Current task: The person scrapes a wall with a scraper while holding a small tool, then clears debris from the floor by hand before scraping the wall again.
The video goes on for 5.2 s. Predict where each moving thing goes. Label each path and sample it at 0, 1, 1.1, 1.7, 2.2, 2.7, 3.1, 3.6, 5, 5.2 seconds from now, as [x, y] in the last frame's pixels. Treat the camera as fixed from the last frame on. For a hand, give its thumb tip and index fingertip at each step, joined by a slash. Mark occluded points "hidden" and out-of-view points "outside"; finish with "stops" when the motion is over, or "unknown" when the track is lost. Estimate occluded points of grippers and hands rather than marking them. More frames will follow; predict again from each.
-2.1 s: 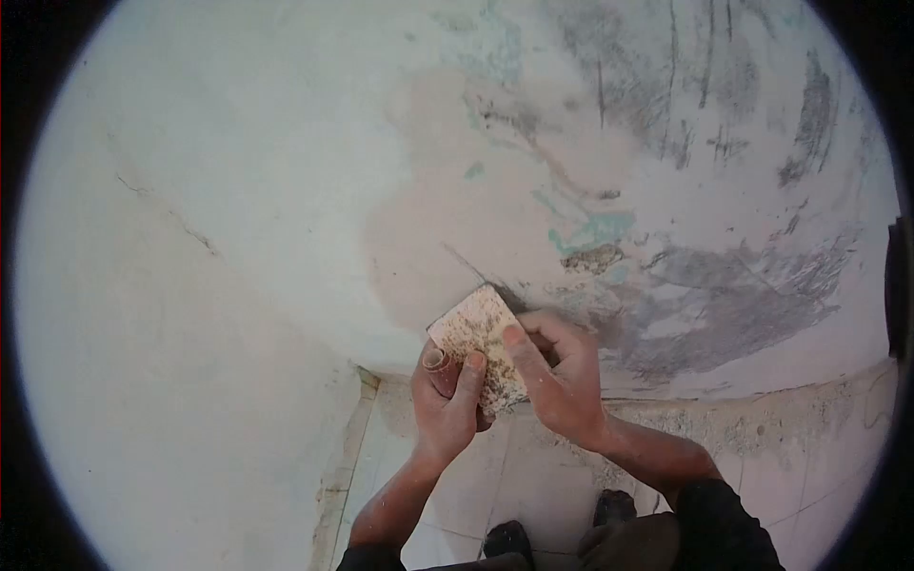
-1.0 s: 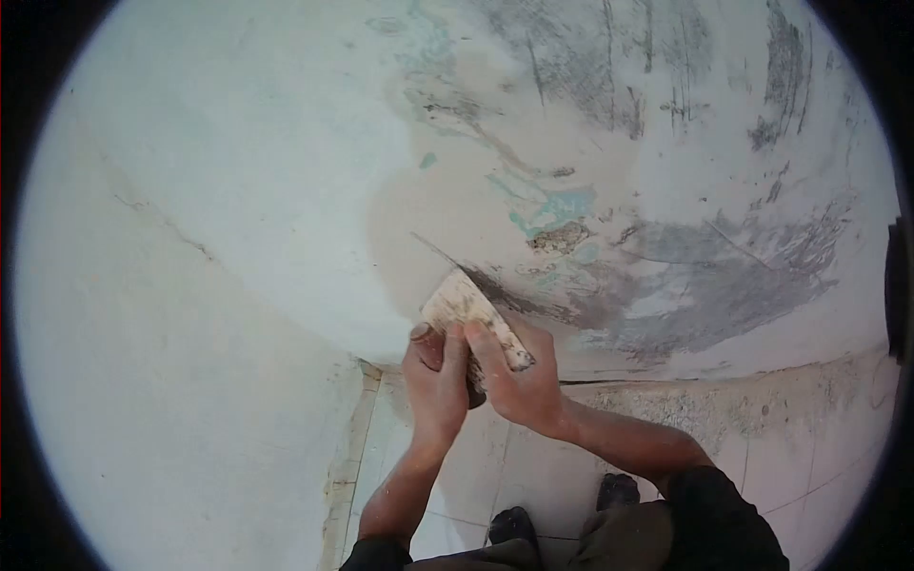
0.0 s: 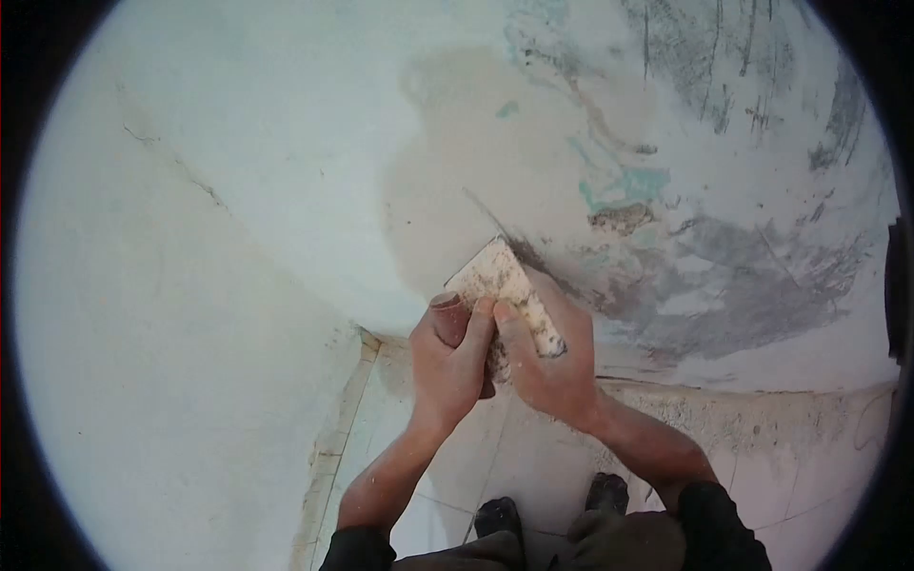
paint-stained rectangular scraper blade: [504, 305] [504, 299] [505, 301] [506, 307] [524, 294] [515, 285] [500, 265] [511, 287] [512, 335] [536, 407]
reddish-brown sandpaper roll: [456, 330] [449, 326] [447, 327] [456, 336] [430, 313] [435, 297] [410, 273] [422, 292] [458, 338] [470, 402]
left hand: [488, 297]/[487, 316] [491, 296]/[490, 309] [491, 297]/[490, 312] [492, 300]/[489, 309] [473, 284]/[471, 294] [480, 266]/[477, 282] [460, 251]/[458, 280] [466, 250]/[462, 285] [476, 315]/[469, 339] [473, 406]/[460, 406]
right hand: [509, 310]/[507, 276] [508, 306]/[504, 274] [508, 302]/[505, 272] [509, 305]/[506, 278] [525, 296]/[520, 278] [515, 287]/[513, 264] [501, 272]/[500, 249] [506, 274]/[504, 254] [503, 339]/[504, 323] [530, 413]/[532, 404]

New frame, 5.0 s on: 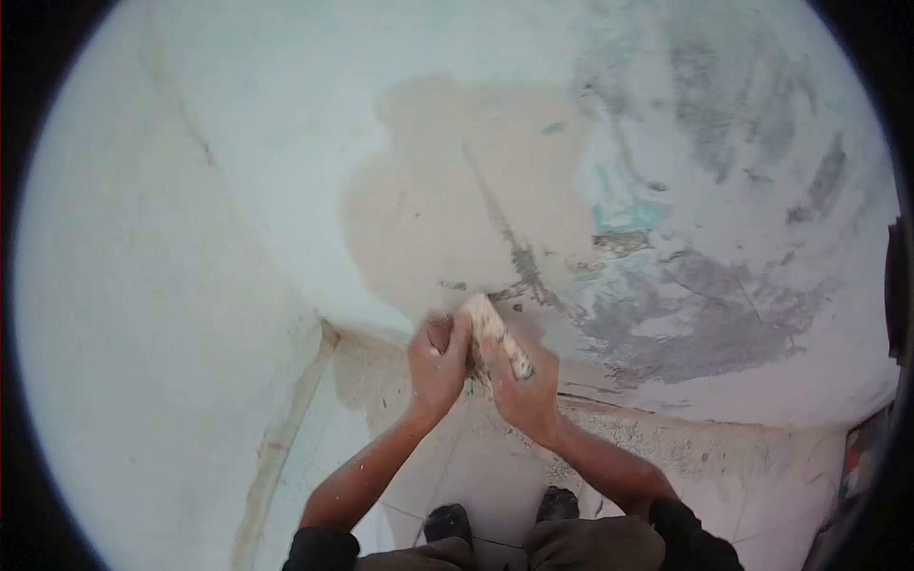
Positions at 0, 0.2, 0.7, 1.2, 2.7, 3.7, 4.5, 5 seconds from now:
paint-stained rectangular scraper blade: [494, 340] [500, 415] [503, 431] [494, 443] hidden [474, 439] [521, 351] [528, 335]
reddish-brown sandpaper roll: [441, 337] [430, 406] [371, 417] [331, 398] [423, 478] [429, 496] stops
left hand: [459, 317]/[448, 340] [433, 410]/[419, 409] [379, 421]/[369, 414] [335, 398]/[326, 391] [433, 472]/[421, 456] [447, 476]/[441, 465] [494, 340]/[486, 343] [501, 311]/[486, 316]
right hand: [490, 342]/[490, 327] [495, 421]/[496, 412] [501, 437]/[500, 424] [492, 453]/[491, 444] unknown

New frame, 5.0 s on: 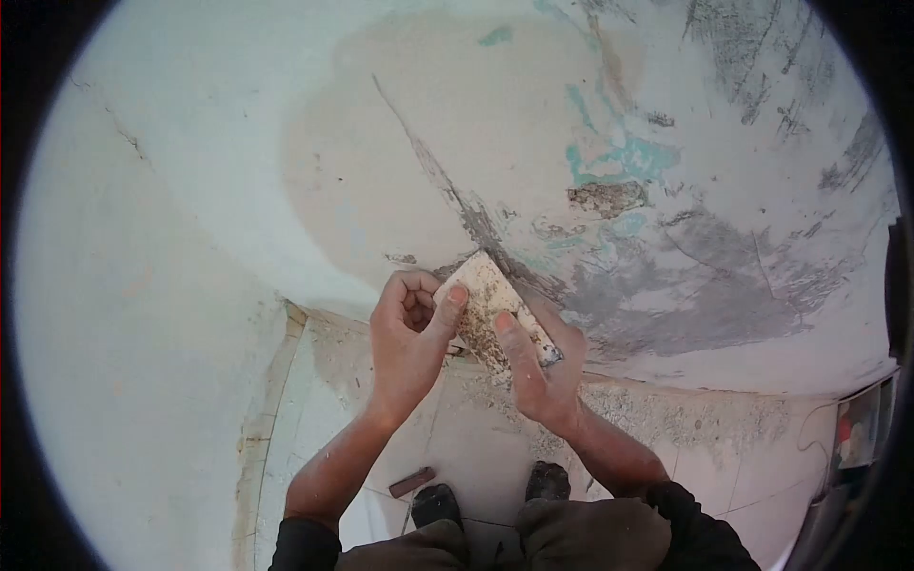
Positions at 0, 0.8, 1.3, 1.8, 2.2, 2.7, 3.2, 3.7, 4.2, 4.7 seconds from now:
paint-stained rectangular scraper blade: [493, 315] [490, 310] [486, 308] [469, 289] [479, 314] [459, 270] [467, 307] [467, 310] [466, 313] [459, 281]
left hand: [458, 287]/[442, 293] [475, 306]/[472, 313] [470, 302]/[472, 307] [453, 283]/[449, 302] [462, 295]/[449, 322] [444, 262]/[441, 286] [448, 287]/[442, 287] [452, 292]/[452, 304] [447, 287]/[446, 294] [445, 263]/[440, 283]
right hand: [512, 313]/[503, 306] [500, 317]/[490, 305] [493, 311]/[484, 302] [481, 294]/[475, 284] [485, 313]/[478, 296] [476, 286]/[468, 274] [475, 306]/[471, 299] [477, 319]/[470, 304] [475, 311]/[466, 300] [475, 298]/[473, 285]

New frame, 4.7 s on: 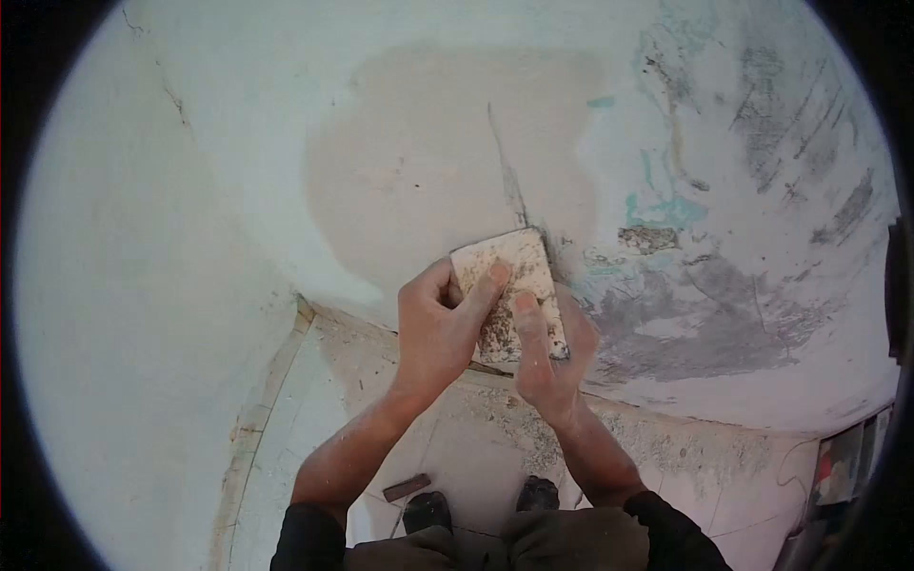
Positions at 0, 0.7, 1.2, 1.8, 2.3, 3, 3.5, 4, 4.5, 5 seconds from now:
paint-stained rectangular scraper blade: [510, 294] [504, 332] [498, 325] [501, 299] [499, 331] [497, 314] [509, 320] [500, 279] [496, 299] [464, 245]
left hand: [499, 276]/[486, 294] [495, 306]/[486, 314] [493, 300]/[483, 311] [487, 288]/[485, 291] [488, 313]/[478, 308] [490, 297]/[479, 300] [501, 286]/[484, 285] [497, 263]/[487, 270] [498, 269]/[480, 291] [449, 208]/[453, 245]
right hand: [528, 310]/[523, 298] [514, 338]/[519, 313] [512, 335]/[513, 310] [525, 313]/[522, 314] [516, 336]/[514, 338] [515, 329]/[513, 318] [523, 321]/[522, 313] [524, 300]/[518, 299] [520, 306]/[517, 302] [480, 253]/[484, 259]

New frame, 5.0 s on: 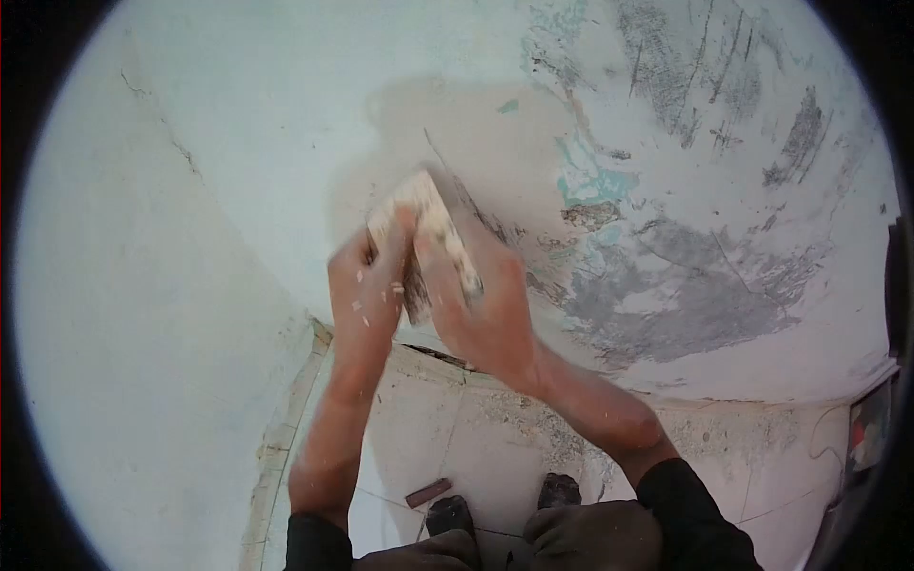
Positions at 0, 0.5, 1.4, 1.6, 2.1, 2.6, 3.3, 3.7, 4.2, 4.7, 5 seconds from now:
paint-stained rectangular scraper blade: [424, 246] [508, 370] [505, 307] [489, 273] [489, 284] [490, 295] [470, 276] [438, 211] [499, 409] [522, 409] [522, 389]
left hand: [408, 218]/[421, 249] [433, 407]/[422, 387] [488, 294]/[476, 311] [473, 269]/[463, 293] [472, 275]/[459, 304] [475, 270]/[470, 280] [453, 248]/[455, 264] [430, 203]/[430, 232] [494, 400]/[487, 416] [454, 420]/[442, 413] [468, 424]/[455, 417]
right hand: [432, 249]/[440, 255] [505, 380]/[506, 370] [521, 292]/[515, 290] [509, 272]/[508, 275] [502, 285]/[500, 283] [498, 284]/[494, 275] [477, 264]/[482, 252] [454, 206]/[454, 214] [511, 397]/[511, 394] [530, 410]/[528, 404] [529, 394]/[528, 384]

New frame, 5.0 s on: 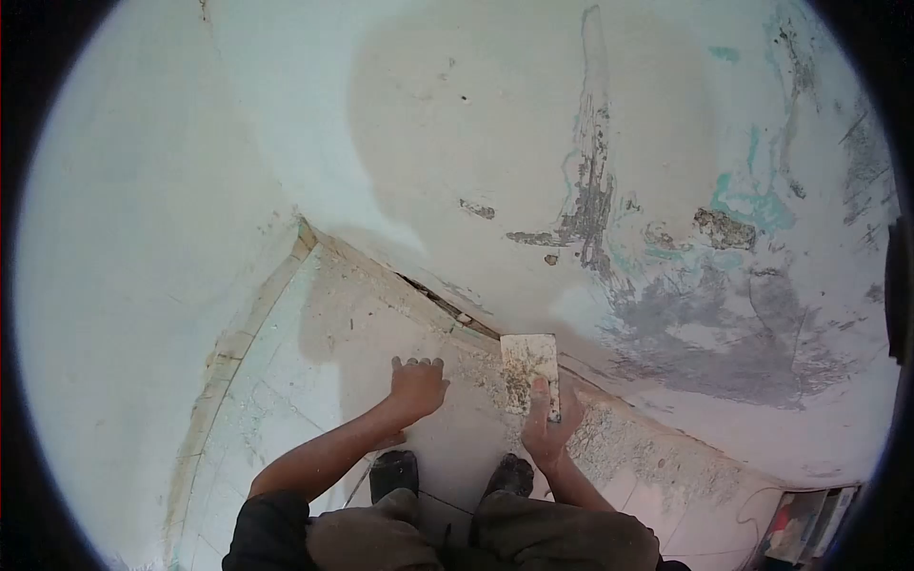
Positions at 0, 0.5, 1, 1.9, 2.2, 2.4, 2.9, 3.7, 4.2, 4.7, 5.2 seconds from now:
paint-stained rectangular scraper blade: [530, 374] [518, 379] [512, 381] [525, 376] [523, 329] [506, 325] [538, 419] [541, 305] [539, 304] [567, 281] [549, 320]
reddish-brown sandpaper roll: [388, 441] [388, 441] [410, 431] [461, 406] [418, 390] [409, 349] [464, 404] [465, 284] [477, 284] [484, 256] [474, 301]
left hand: [446, 383]/[432, 370] [442, 381]/[433, 373] [384, 448]/[387, 436] [454, 428]/[462, 416] [443, 411]/[417, 397] [438, 367]/[441, 362] [517, 403]/[510, 414] [503, 288]/[491, 298] [502, 278]/[486, 294] [524, 252]/[502, 277] [510, 299]/[494, 309]
right hand: [538, 383]/[538, 371] [530, 383]/[530, 374] [521, 382]/[522, 378] [530, 384]/[531, 367] [531, 348]/[534, 317] [520, 340]/[532, 310] [530, 422]/[532, 399] [550, 298]/[558, 287] [545, 305]/[558, 289] [576, 280]/[589, 266] [556, 318]/[569, 303]

